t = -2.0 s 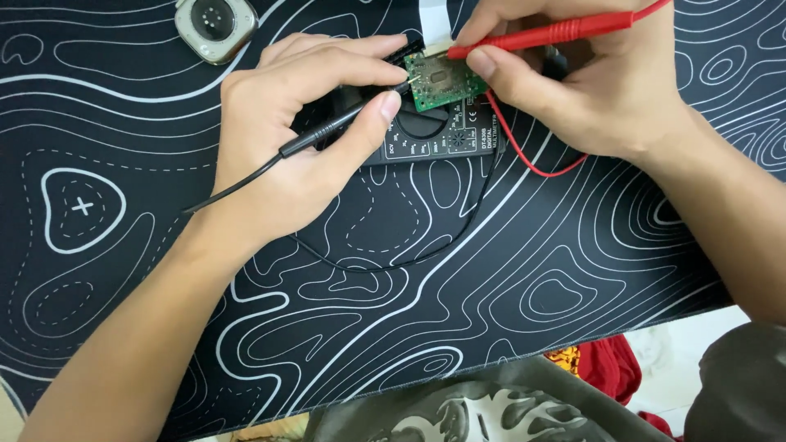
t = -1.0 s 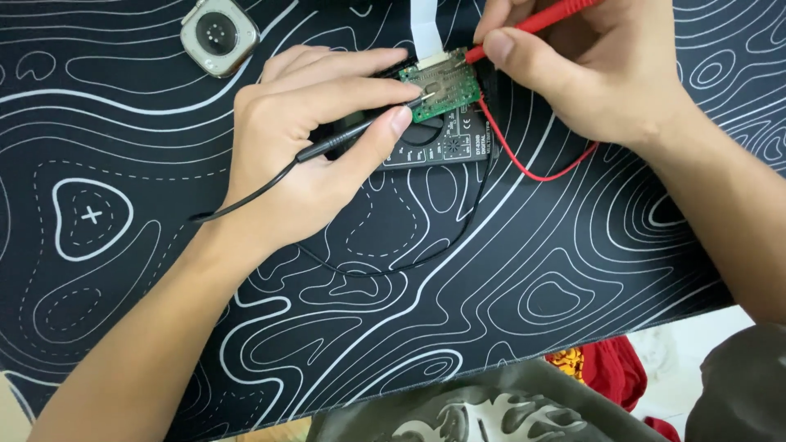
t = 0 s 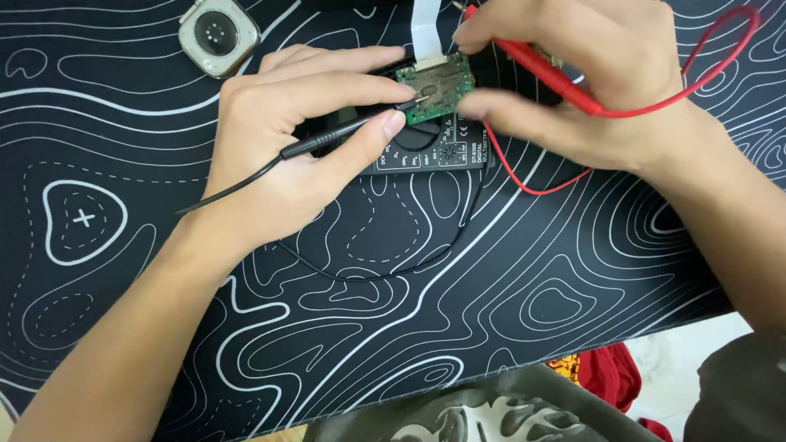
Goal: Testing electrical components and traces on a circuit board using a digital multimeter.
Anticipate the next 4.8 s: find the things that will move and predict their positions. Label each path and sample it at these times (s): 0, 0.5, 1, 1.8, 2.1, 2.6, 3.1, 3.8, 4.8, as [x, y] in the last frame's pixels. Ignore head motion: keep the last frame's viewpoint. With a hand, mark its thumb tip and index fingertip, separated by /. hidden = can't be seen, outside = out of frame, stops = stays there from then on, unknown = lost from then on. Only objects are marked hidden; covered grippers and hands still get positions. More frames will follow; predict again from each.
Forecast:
red test probe: [536, 65] [519, 84] [514, 84] [512, 83] [515, 83] [543, 77] [536, 76] [529, 67] [545, 39]
black test probe: [344, 129] [345, 141] [361, 155] [352, 152] [345, 136] [339, 127] [324, 120] [319, 122] [328, 127]
black digital multimeter: [405, 136] [405, 136] [421, 139] stops
left hand: [398, 117]/[406, 95] [396, 116]/[403, 93] [408, 121]/[414, 101] [400, 108]/[406, 91] [397, 97]/[400, 84] [390, 96]/[401, 79] [380, 95]/[390, 77] [382, 94]/[392, 76] [386, 98]/[399, 77]
right hand: [462, 97]/[469, 40] [438, 108]/[457, 52] [454, 174]/[459, 45] [463, 165]/[456, 55] [465, 162]/[460, 50] [489, 77]/[482, 59] [486, 76]/[475, 56] [483, 72]/[468, 54] [486, 57]/[474, 47]

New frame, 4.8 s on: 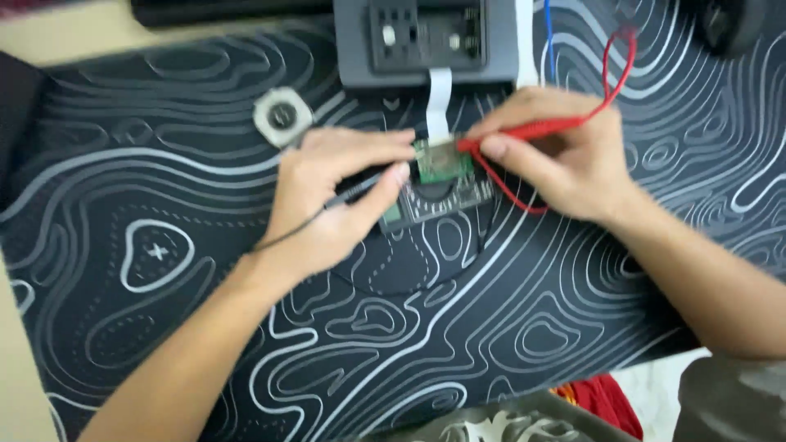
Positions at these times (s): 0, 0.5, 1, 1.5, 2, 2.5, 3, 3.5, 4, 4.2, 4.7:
red test probe: [521, 131] [511, 135] [513, 136] [518, 133] [523, 137] [523, 131] [516, 137] [511, 140] [506, 145] stops
right hand: [479, 141]/[471, 134] [475, 146]/[466, 133] [483, 141]/[471, 129] [486, 140]/[475, 130] [487, 144]/[476, 130] [485, 141]/[474, 129] [480, 146]/[473, 136] [471, 153]/[462, 139] [468, 157]/[453, 144] stops

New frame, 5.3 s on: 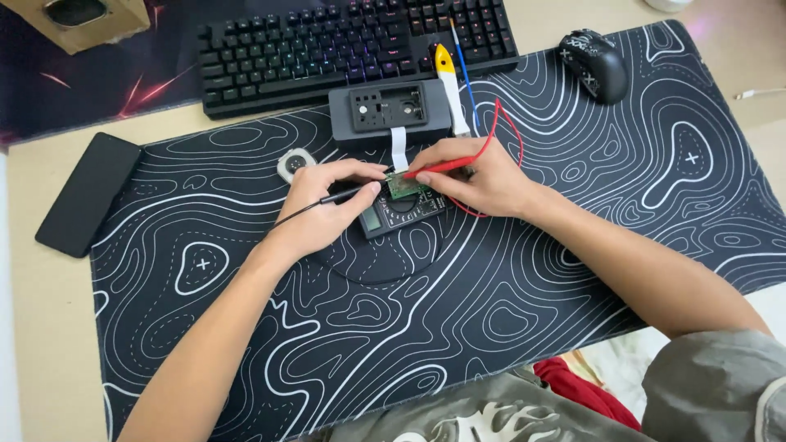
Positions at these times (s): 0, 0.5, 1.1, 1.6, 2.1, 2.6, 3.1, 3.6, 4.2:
red test probe: [440, 167] [441, 167] [441, 160] [459, 153] [453, 154] [448, 158] [444, 160] [449, 158] [463, 149]
right hand: [414, 175]/[405, 168] [416, 172]/[408, 165] [420, 165]/[411, 160] [437, 159]/[428, 159] [432, 162]/[426, 160] [422, 163]/[415, 156] [418, 167]/[408, 158] [429, 164]/[420, 161] [437, 157]/[433, 161]

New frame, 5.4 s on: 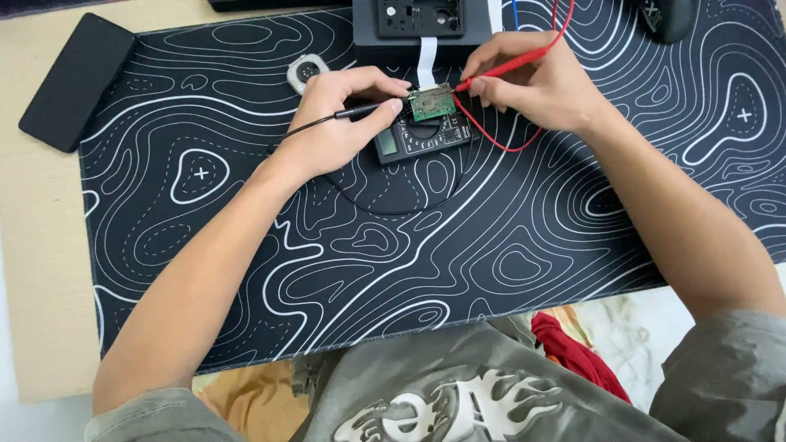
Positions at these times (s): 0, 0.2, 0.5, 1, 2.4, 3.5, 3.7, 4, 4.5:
red test probe: [501, 69] [500, 66] [484, 76] [477, 78] [480, 74] [476, 80] [478, 72] stops
right hand: [476, 83]/[465, 77] [473, 84]/[462, 77] [453, 91]/[445, 84] [447, 88]/[440, 82] [450, 89]/[443, 83] [445, 92]/[437, 85] [446, 85]/[442, 87] stops

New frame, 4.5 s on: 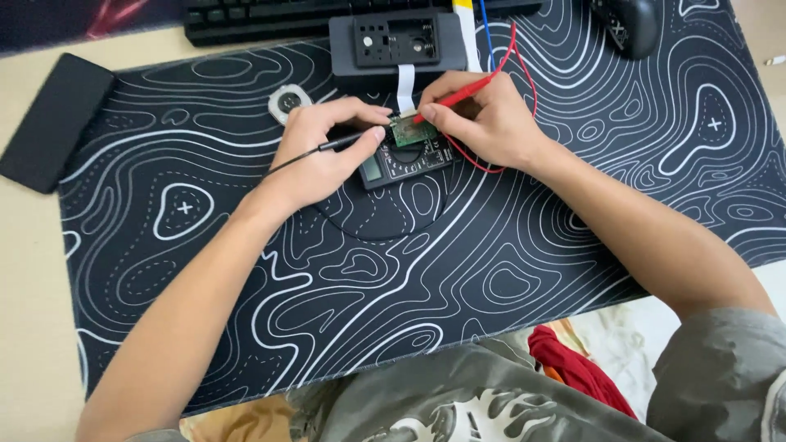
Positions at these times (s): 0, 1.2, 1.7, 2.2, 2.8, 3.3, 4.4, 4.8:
right hand: [422, 108]/[419, 113] [422, 107]/[417, 114] [421, 109]/[416, 114] [422, 107]/[421, 112] [425, 108]/[423, 112] [421, 113]/[415, 109] [415, 114]/[404, 107] [422, 109]/[412, 103]

